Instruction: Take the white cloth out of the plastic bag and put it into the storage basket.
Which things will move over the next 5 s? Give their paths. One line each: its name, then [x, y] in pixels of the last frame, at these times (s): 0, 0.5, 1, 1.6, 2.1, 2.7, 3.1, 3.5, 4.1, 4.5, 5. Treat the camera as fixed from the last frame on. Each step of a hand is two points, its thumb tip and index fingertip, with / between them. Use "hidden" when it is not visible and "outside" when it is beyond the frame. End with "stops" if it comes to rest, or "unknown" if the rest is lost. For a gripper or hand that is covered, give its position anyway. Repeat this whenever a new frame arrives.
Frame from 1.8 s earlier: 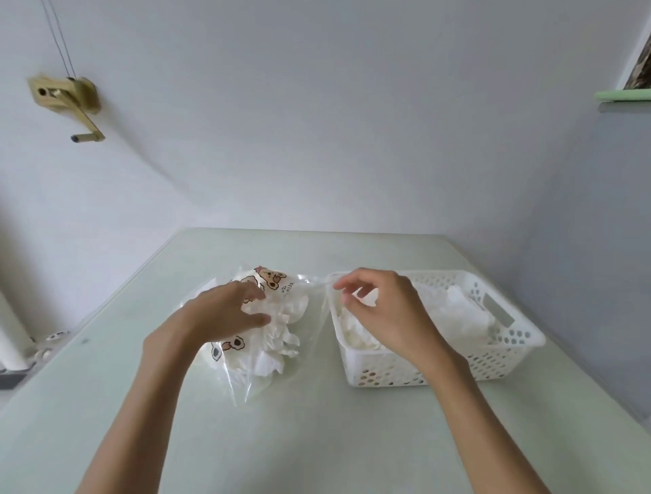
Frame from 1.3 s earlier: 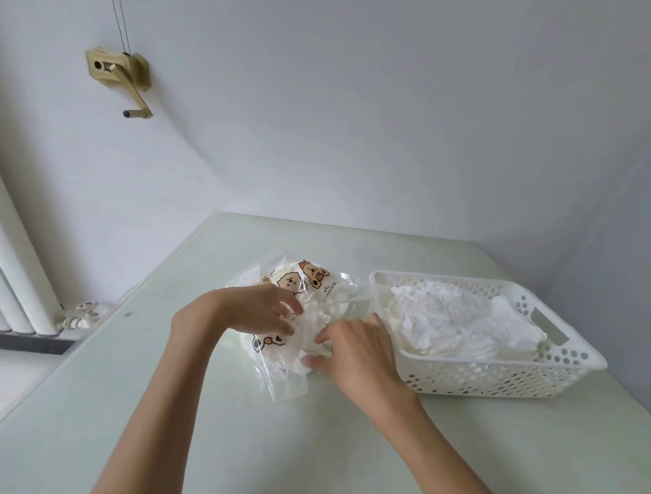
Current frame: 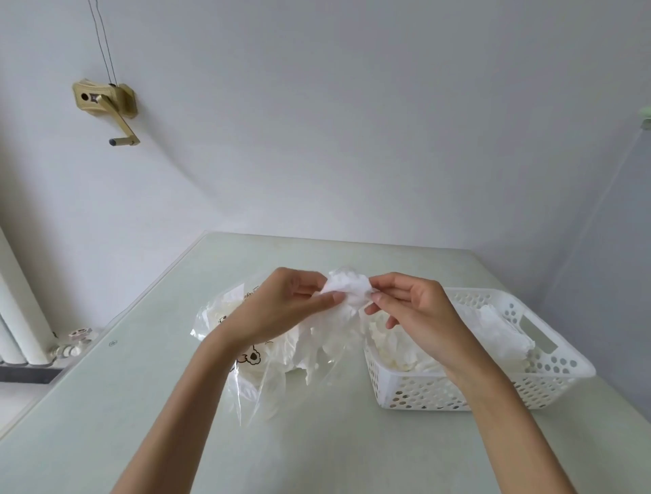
white cloth: [334, 316] [358, 301] [366, 305] [452, 326] [490, 310] [406, 273] [429, 333] [444, 335] [429, 336] [429, 339] [434, 330]
left hand: [347, 297]/[339, 310] [376, 303]/[356, 299] [353, 248]/[353, 284] [450, 277]/[427, 312] [488, 272]/[486, 275] [399, 209]/[404, 216] [435, 273]/[433, 274] [465, 302]/[459, 291] [447, 365]/[421, 305] [438, 370]/[420, 309] [443, 370]/[424, 301]
right hand: [370, 294]/[358, 288] [385, 268]/[379, 268] [402, 319]/[394, 264] [513, 257]/[489, 274] [561, 228]/[557, 239] [501, 206]/[491, 237] [493, 298]/[490, 310] [496, 294]/[500, 304] [468, 354]/[450, 315] [471, 372]/[457, 313] [495, 342]/[479, 326]

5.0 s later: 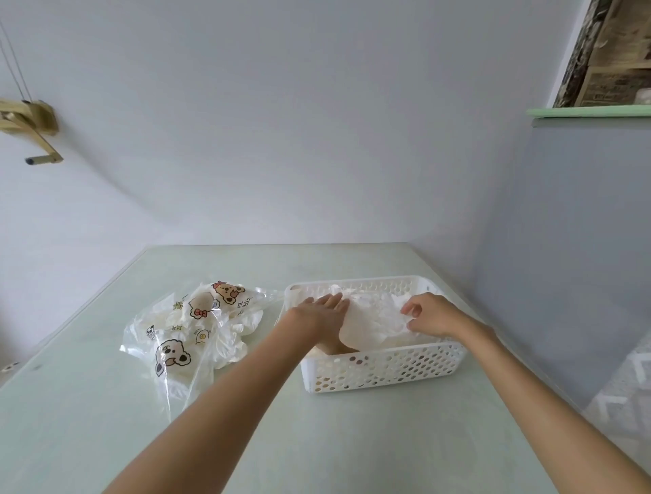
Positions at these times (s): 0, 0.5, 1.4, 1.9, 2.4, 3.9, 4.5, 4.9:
clear plastic bag with bear prints: [189, 330] [189, 330] [189, 333] [210, 326] [198, 316] [193, 319] [187, 323] [189, 322]
white cloth: hidden hidden [215, 353] [200, 370] [219, 346] [234, 345] [226, 335] [243, 318]
left hand: [362, 352]/[349, 292] [246, 341]/[226, 310] [207, 363]/[207, 338] [197, 379]/[198, 345] [219, 342]/[209, 318] [233, 341]/[239, 320] [216, 333]/[231, 313] [216, 333]/[237, 317]
right hand: [413, 322]/[401, 310] [292, 314]/[282, 310] [231, 355]/[239, 372] [216, 401]/[224, 402] [248, 334]/[247, 339] [237, 345]/[242, 341] [236, 312]/[238, 317] [265, 282]/[259, 290]

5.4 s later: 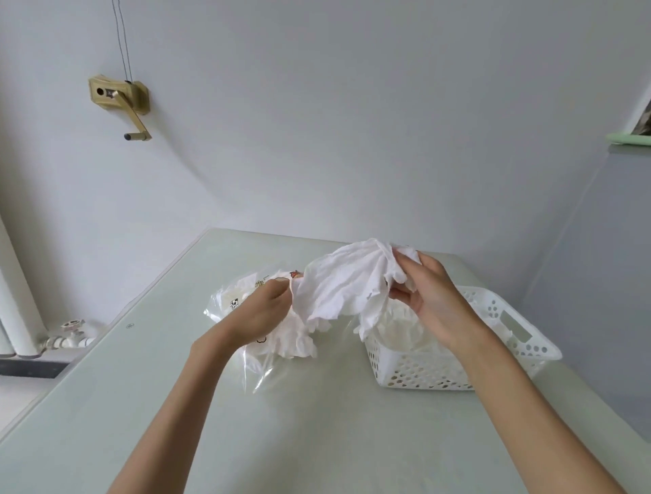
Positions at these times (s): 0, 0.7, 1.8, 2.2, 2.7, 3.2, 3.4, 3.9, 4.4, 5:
white cloth: [346, 283] [439, 284] [493, 298] [482, 299] [458, 289] [440, 273] [438, 312] [437, 325] stops
left hand: [291, 291]/[286, 308] [386, 226]/[390, 250] [467, 293]/[457, 300] [459, 265]/[445, 287] [430, 248]/[434, 249] [413, 218]/[415, 222] [430, 263]/[428, 265] [446, 274]/[438, 257] [430, 335]/[420, 330] [440, 329]/[425, 293]
right hand: [383, 249]/[373, 260] [485, 286]/[470, 291] [524, 255]/[522, 244] [533, 258]/[507, 266] [514, 236]/[500, 235] [486, 237]/[482, 242] [491, 287]/[478, 290] [483, 298]/[487, 292] [473, 320]/[458, 298] [458, 342]/[445, 308]

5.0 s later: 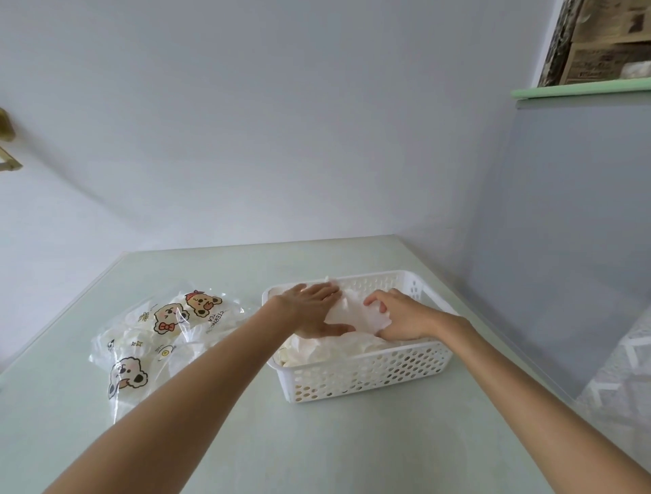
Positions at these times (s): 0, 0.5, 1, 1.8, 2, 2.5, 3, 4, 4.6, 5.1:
white cloth: hidden hidden hidden [172, 371] [177, 367] [167, 366] [180, 369] [239, 349] [289, 309] [320, 279]
left hand: [351, 326]/[340, 287] [339, 350]/[336, 293] [318, 305]/[317, 260] [157, 345]/[158, 346] [151, 354]/[141, 346] [195, 396]/[202, 318] [193, 386]/[201, 318] [235, 321]/[249, 312] [283, 274]/[265, 293] [300, 267]/[284, 286]
right hand: [375, 334]/[363, 300] [378, 339]/[378, 300] [376, 302]/[367, 294] [214, 392]/[203, 396] [218, 395]/[210, 389] [215, 331]/[216, 338] [221, 358]/[219, 377] [271, 281]/[258, 286] [328, 256]/[324, 265] [362, 204]/[364, 225]

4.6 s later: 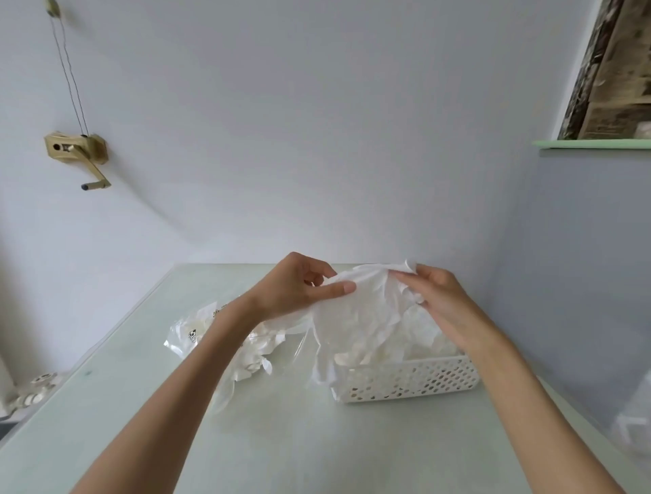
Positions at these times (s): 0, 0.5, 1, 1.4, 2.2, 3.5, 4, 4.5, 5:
white cloth: [361, 311] [382, 290] [380, 273] [387, 324] [384, 334] [391, 336] [401, 329] stops
left hand: [353, 284]/[339, 298] [363, 280]/[347, 295] [321, 248]/[331, 261] [350, 281]/[347, 287] [379, 316]/[381, 302] [393, 363]/[363, 316] [391, 319]/[373, 291] [243, 354]/[217, 337] [218, 338]/[207, 358]
right hand: [386, 273]/[380, 280] [416, 233]/[413, 249] [437, 231]/[430, 242] [436, 291]/[434, 297] [392, 339]/[401, 331] [395, 357]/[417, 312] [421, 316]/[417, 303] [289, 338]/[279, 341] [264, 358]/[264, 362]

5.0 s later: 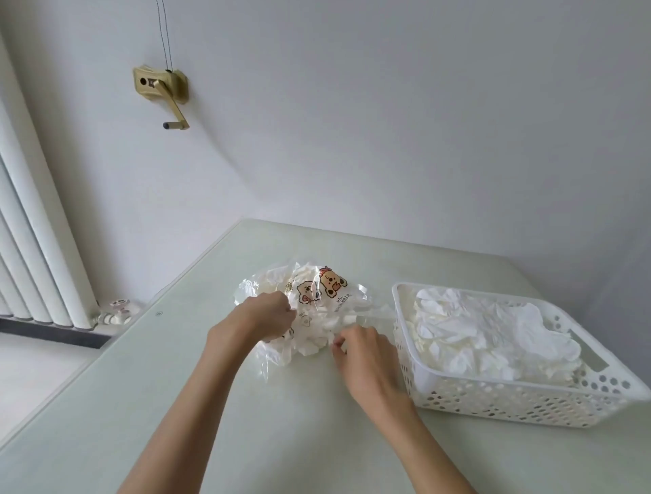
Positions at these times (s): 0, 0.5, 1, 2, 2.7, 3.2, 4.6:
clear plastic bag with bear prints: [293, 304] [298, 307] [303, 306] [293, 305] [316, 318] stops
white cloth: [317, 331] [342, 315] [344, 331] [361, 328] [447, 289] [471, 320] [590, 292]
left hand: [287, 305]/[275, 325] [320, 306]/[289, 335] [318, 302]/[285, 314] [330, 333]/[317, 294] [427, 271]/[412, 276] [517, 236]/[500, 248] [502, 254]/[518, 277]
right hand: [334, 338]/[333, 341] [364, 279]/[361, 287] [350, 341]/[355, 320] [383, 280]/[384, 288] [488, 239]/[476, 248] [567, 334]/[546, 287] outside/[613, 240]

